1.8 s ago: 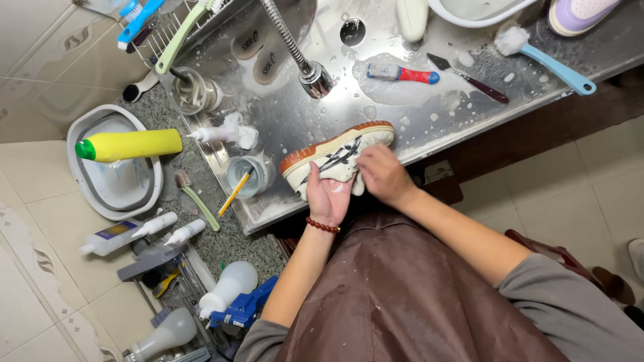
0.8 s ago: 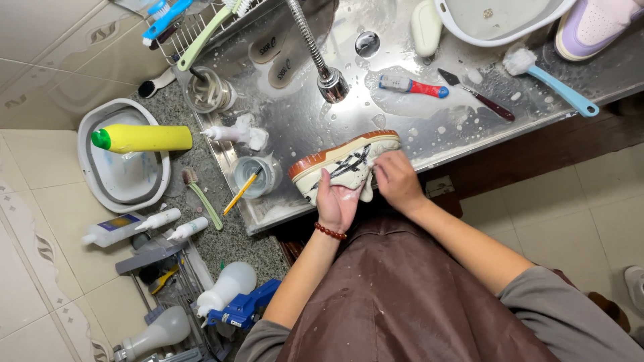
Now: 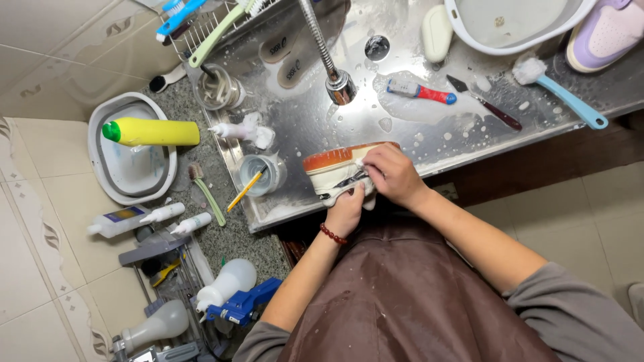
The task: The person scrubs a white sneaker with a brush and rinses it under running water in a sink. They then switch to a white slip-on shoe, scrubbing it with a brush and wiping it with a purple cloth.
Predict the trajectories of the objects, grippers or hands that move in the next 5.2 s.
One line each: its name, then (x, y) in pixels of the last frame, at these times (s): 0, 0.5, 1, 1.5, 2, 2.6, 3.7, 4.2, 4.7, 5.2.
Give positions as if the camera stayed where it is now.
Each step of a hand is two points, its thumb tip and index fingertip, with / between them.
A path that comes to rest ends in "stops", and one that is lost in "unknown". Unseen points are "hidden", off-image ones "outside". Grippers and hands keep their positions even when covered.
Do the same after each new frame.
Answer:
white sneaker with black stripes and gum sole: (344, 171) (352, 160) (361, 151) (363, 144) (372, 146) (381, 150) (364, 157) (344, 169) (350, 157) (354, 171)
small white sponge piece: (364, 166) (374, 154) (373, 152) (372, 145) (374, 152) (392, 148) (377, 159) (365, 175) (356, 180) hidden
left hand: (362, 184)/(367, 179) (377, 173)/(380, 169) (370, 168)/(376, 155) (382, 162)/(387, 157) (394, 165)/(396, 156) (423, 168)/(416, 160) (402, 171)/(392, 154) (366, 194)/(359, 166) (343, 168)/(356, 151) (388, 212)/(386, 204)
right hand: (369, 166)/(367, 163) (382, 162)/(382, 155) (379, 158)/(379, 152) (378, 149)/(376, 145) (385, 155)/(378, 149) (399, 152)/(392, 146) (384, 160)/(379, 158) (373, 176)/(366, 176) (366, 180)/(357, 181) (383, 179)/(380, 174)

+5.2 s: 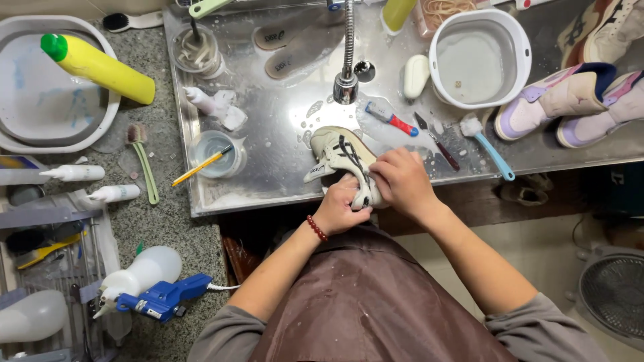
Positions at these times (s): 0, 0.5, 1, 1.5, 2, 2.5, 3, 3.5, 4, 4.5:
white sneaker with black stripes and gum sole: (346, 163) (345, 164) (346, 152) (366, 143) (335, 137) (306, 154) (295, 164) (329, 142) (357, 145) (370, 140)
small white sponge piece: hidden hidden hidden (379, 154) (355, 148) (381, 160) hidden hidden hidden hidden
left hand: (368, 209)/(368, 201) (364, 211)/(364, 203) (370, 193)/(370, 183) (355, 151)/(370, 145) (311, 136)/(328, 135) (267, 139)/(277, 135) (255, 155)/(265, 148) (285, 130)/(297, 123) (311, 109)/(326, 116) (338, 117)/(338, 118)
right hand: (374, 176)/(373, 170) (365, 168)/(364, 164) (374, 161)/(374, 156) (385, 161)/(382, 150) (360, 155)/(360, 148) (383, 152)/(383, 152) (364, 44)/(358, 45) (344, 51)/(339, 36) (359, 140)/(355, 119) (376, 132)/(362, 121)

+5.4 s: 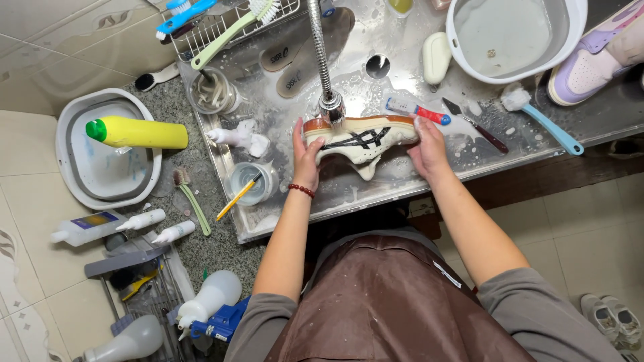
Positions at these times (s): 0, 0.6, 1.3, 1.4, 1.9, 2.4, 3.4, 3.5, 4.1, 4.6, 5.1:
white sneaker with black stripes and gum sole: (360, 141) (333, 149) (331, 159) (331, 158) (350, 154) (356, 154) (344, 137) (344, 134) (304, 137) (307, 152) (367, 135)
left hand: (322, 139)/(303, 119) (302, 162)/(296, 154) (318, 178)/(318, 168) (318, 175)/(314, 165) (351, 156)/(329, 131) (357, 127)/(349, 130) (315, 111)/(301, 98) (318, 109)/(292, 98) (278, 130)/(251, 120) (253, 164)/(258, 151) (326, 133)/(309, 140)
right hand: (417, 120)/(407, 116) (376, 115)/(363, 107) (350, 121)/(343, 117) (347, 125)/(340, 124) (367, 114)/(347, 124) (384, 126)/(362, 125) (387, 147)/(367, 150) (389, 145)/(367, 146) (358, 118)/(350, 136) (344, 117)/(345, 120) (414, 131)/(424, 108)

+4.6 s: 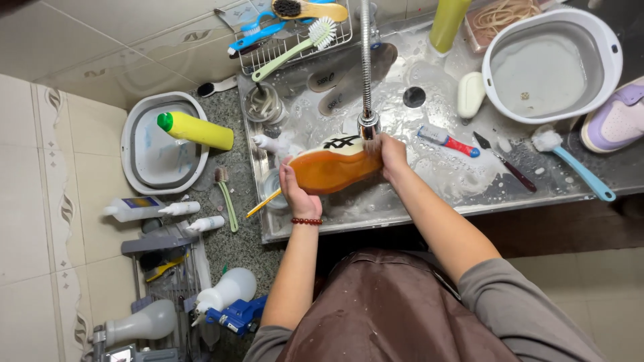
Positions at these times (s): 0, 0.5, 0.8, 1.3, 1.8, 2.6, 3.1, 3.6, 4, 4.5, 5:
white sneaker with black stripes and gum sole: (335, 164) (393, 155) (386, 168) (351, 167) (349, 179) (347, 190) (355, 190) (356, 191) (360, 195) (356, 202) (353, 199)
left hand: (285, 167)/(291, 157) (355, 150)/(338, 155) (335, 148)/(338, 144) (331, 153)/(353, 151) (333, 153)/(354, 156) (331, 172)/(363, 185) (337, 174)/(348, 175) (354, 143)/(356, 138) (364, 145)/(369, 140) (369, 140)/(362, 138) (353, 144)/(357, 146)
right hand: (373, 137)/(374, 140) (440, 155)/(452, 135) (404, 188)/(422, 154) (362, 201)/(372, 195) (369, 152)/(369, 149) (358, 143)/(350, 137) (364, 138)/(354, 140) (377, 135)/(369, 140) (386, 134)/(382, 141) (373, 135)/(370, 145) (364, 154)/(365, 147)

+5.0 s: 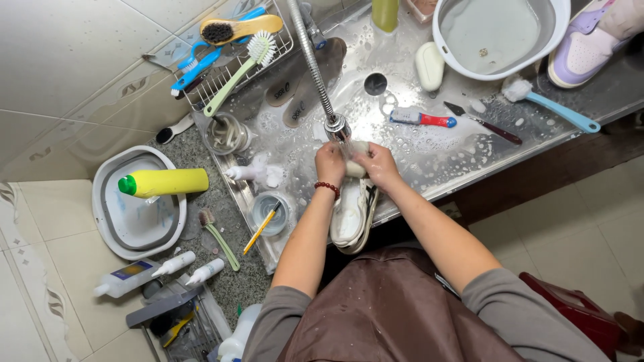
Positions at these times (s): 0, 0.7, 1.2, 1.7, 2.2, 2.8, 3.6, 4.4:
white sneaker with black stripes and gum sole: (353, 201) (355, 201) (352, 191) (354, 192) (365, 166) (375, 135) (370, 110) (390, 119)
left hand: (337, 146)/(342, 147) (353, 135)/(350, 133) (354, 181)/(343, 155) (343, 176)/(344, 163) (350, 166)/(350, 155) (357, 137)/(350, 141) (354, 148)/(353, 136) (387, 154)/(361, 127)
right hand: (351, 155)/(350, 147) (347, 173)/(355, 145) (357, 151)/(359, 153) (346, 138)/(347, 144) (389, 105)/(367, 110) (372, 160)/(394, 141) (374, 147)/(373, 141) (442, 107)/(409, 98)

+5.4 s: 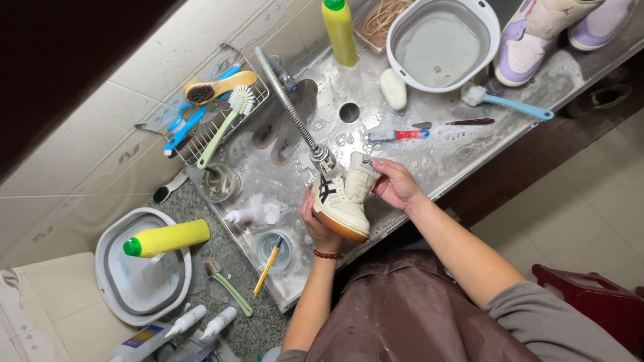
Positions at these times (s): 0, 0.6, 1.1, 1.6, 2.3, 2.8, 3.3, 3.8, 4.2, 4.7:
white sneaker with black stripes and gum sole: (340, 201) (313, 209) (297, 220) (315, 202) (351, 190) (364, 197) (362, 191) (359, 184) (355, 197) (351, 195)
left hand: (345, 205)/(311, 198) (315, 217)/(292, 218) (299, 220)/(274, 227) (310, 214)/(309, 211) (317, 185)/(299, 172) (338, 183)/(329, 177) (338, 182)/(333, 186) (331, 173)/(330, 169) (332, 178)/(331, 178) (340, 194)/(333, 182)
right hand: (377, 162)/(365, 162) (343, 169)/(330, 163) (326, 186)/(314, 178) (347, 163)/(336, 163) (373, 209)/(379, 171) (384, 194)/(384, 179) (379, 192)/(379, 173) (377, 185)/(377, 167) (348, 191)/(347, 175) (350, 172)/(344, 171)

